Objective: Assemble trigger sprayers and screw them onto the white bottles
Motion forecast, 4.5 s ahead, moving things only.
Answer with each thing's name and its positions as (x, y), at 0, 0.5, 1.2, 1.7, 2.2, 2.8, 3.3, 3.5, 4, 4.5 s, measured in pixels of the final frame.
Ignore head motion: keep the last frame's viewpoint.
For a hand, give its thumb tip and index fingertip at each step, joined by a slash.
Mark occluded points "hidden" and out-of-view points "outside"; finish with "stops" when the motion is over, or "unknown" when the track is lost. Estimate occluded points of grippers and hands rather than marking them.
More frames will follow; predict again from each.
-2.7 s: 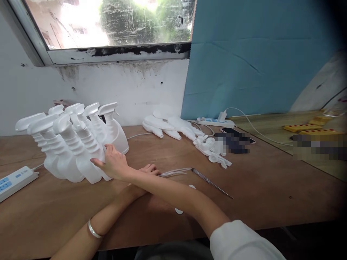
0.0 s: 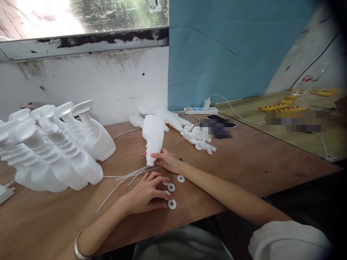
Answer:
white plastic bottle body: (153, 136) (150, 142) stops
white trigger sprayer head: hidden hidden hidden hidden (183, 134) (150, 154) (149, 164) (149, 166) (147, 168) (146, 170)
white ring gasket: (167, 194) (159, 190) (156, 187) (154, 178) (153, 174) (145, 164) (148, 165) (148, 167) (147, 168) hidden
left hand: (168, 206)/(174, 200) (163, 193)/(166, 190) (163, 191)/(155, 186) (159, 181)/(156, 181) (153, 172)/(153, 172) (146, 164)/(146, 161) (146, 164)/(142, 164) (146, 165)/(143, 167) (147, 168)/(145, 167) (148, 171)/(146, 170)
right hand: (151, 155)/(148, 151) (151, 151)/(148, 153) (159, 144)/(159, 146) (190, 134)/(190, 131) (186, 137)/(182, 131) (153, 157)/(148, 149) (146, 169)/(144, 160) (146, 171)/(144, 161) (147, 171)/(149, 168) (147, 174)/(149, 169)

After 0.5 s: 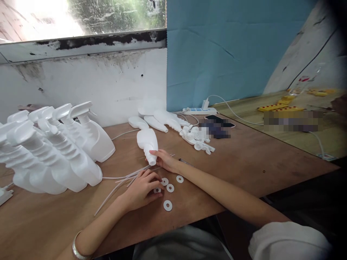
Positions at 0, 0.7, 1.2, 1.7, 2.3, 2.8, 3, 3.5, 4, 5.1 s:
white trigger sprayer head: hidden hidden hidden (181, 134) (148, 155) (148, 165) (148, 167) (145, 168) (145, 171) (145, 174)
white ring gasket: (157, 191) (155, 188) (153, 179) (151, 174) (144, 165) (146, 166) (146, 168) (146, 168) hidden hidden
left hand: (161, 194)/(164, 190) (162, 192)/(154, 187) (157, 182)/(155, 181) (152, 173)/(152, 172) (144, 165)/(144, 162) (144, 165)/(141, 165) (145, 166)/(141, 168) (146, 169)/(143, 168) (146, 172)/(144, 171) (143, 172)/(144, 174)
right hand: (150, 151)/(147, 154) (157, 145)/(158, 146) (188, 134)/(188, 131) (184, 137)/(181, 132) (152, 158)/(146, 150) (145, 170)/(142, 161) (144, 172)/(143, 162) (146, 172)/(148, 169) (145, 175)/(148, 170) (143, 179)/(148, 173)

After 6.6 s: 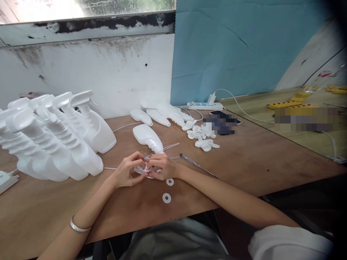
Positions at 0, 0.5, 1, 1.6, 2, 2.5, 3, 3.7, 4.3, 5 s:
thin translucent dip tube: hidden hidden hidden hidden (141, 157) (147, 151) (162, 144) (164, 141) (165, 142) (166, 136)
left hand: (146, 174)/(145, 171) (148, 178)/(145, 172) (148, 177)/(144, 174) (149, 173)/(148, 167) (149, 174)/(149, 169) (148, 170)/(150, 170) (150, 170)/(150, 170) (149, 170)/(148, 168) (149, 171)/(149, 165) (149, 170)/(146, 161)
right hand: (147, 175)/(149, 172) (148, 174)/(152, 172) (147, 174)/(150, 173) (154, 162)/(149, 159) (153, 159)/(154, 158) (153, 152)/(153, 153) (160, 137)/(161, 146) (159, 137)/(157, 150) (156, 141)/(158, 152) (153, 149)/(156, 146)

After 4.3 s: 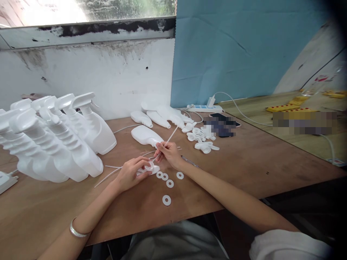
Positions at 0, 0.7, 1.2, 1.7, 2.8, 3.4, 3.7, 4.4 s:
thin translucent dip tube: (165, 144) (167, 138) (167, 136) (167, 132) (168, 142) (168, 142) (165, 136) (151, 138)
right hand: (157, 143)/(158, 154) (154, 151)/(157, 148) (153, 154)/(156, 148) (150, 160)/(151, 156) (151, 161)/(150, 162) (151, 164)/(150, 164) (151, 161)/(150, 160) (158, 150)/(161, 139)

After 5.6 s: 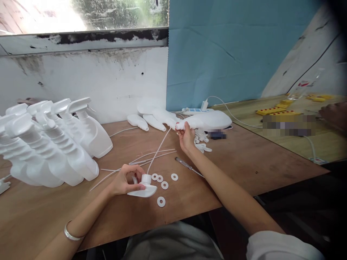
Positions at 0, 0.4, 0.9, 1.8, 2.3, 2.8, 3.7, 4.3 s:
white plastic bottle body: (206, 121) (194, 118) (167, 132) (170, 135) (172, 136) (172, 136) (170, 141) (168, 140)
white trigger sprayer head: (144, 188) (143, 187) (140, 171) (135, 164) (134, 160) (133, 160) (131, 164) (131, 163)
left hand: (146, 187)/(143, 181) (145, 185)/(143, 179) (141, 168)/(136, 153) (134, 156)/(131, 148) (132, 154)/(140, 156) (133, 156)/(135, 153) (136, 158)/(137, 156) (138, 160)/(136, 156)
right hand: (186, 121)/(184, 123) (175, 127)/(174, 125) (149, 154)/(147, 149) (151, 154)/(145, 150) (150, 155)/(146, 149) (149, 155)/(144, 148) (145, 160)/(142, 159) (145, 158)/(145, 158)

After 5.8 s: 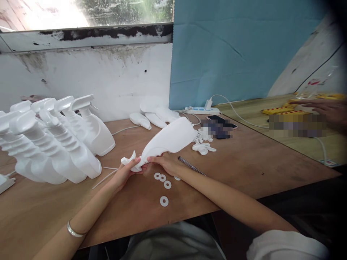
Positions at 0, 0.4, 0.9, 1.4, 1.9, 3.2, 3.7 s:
white plastic bottle body: (171, 139) (171, 139) (172, 140) (171, 140) (172, 139) (187, 152) (186, 146)
white trigger sprayer head: (132, 163) (133, 163) (132, 163) (132, 161) (131, 163) (135, 169) (135, 170)
left hand: (141, 159)/(145, 159) (146, 165)/(143, 155) (137, 155)/(144, 162) (141, 159)/(144, 160) (143, 163)/(143, 158) (141, 161)/(146, 171) (142, 161)/(145, 173)
right hand: (148, 158)/(148, 157) (150, 157)/(148, 155) (149, 160)/(146, 158) (149, 159)/(146, 157) (150, 158)/(146, 157) (146, 173)/(142, 164) (147, 173)/(140, 163)

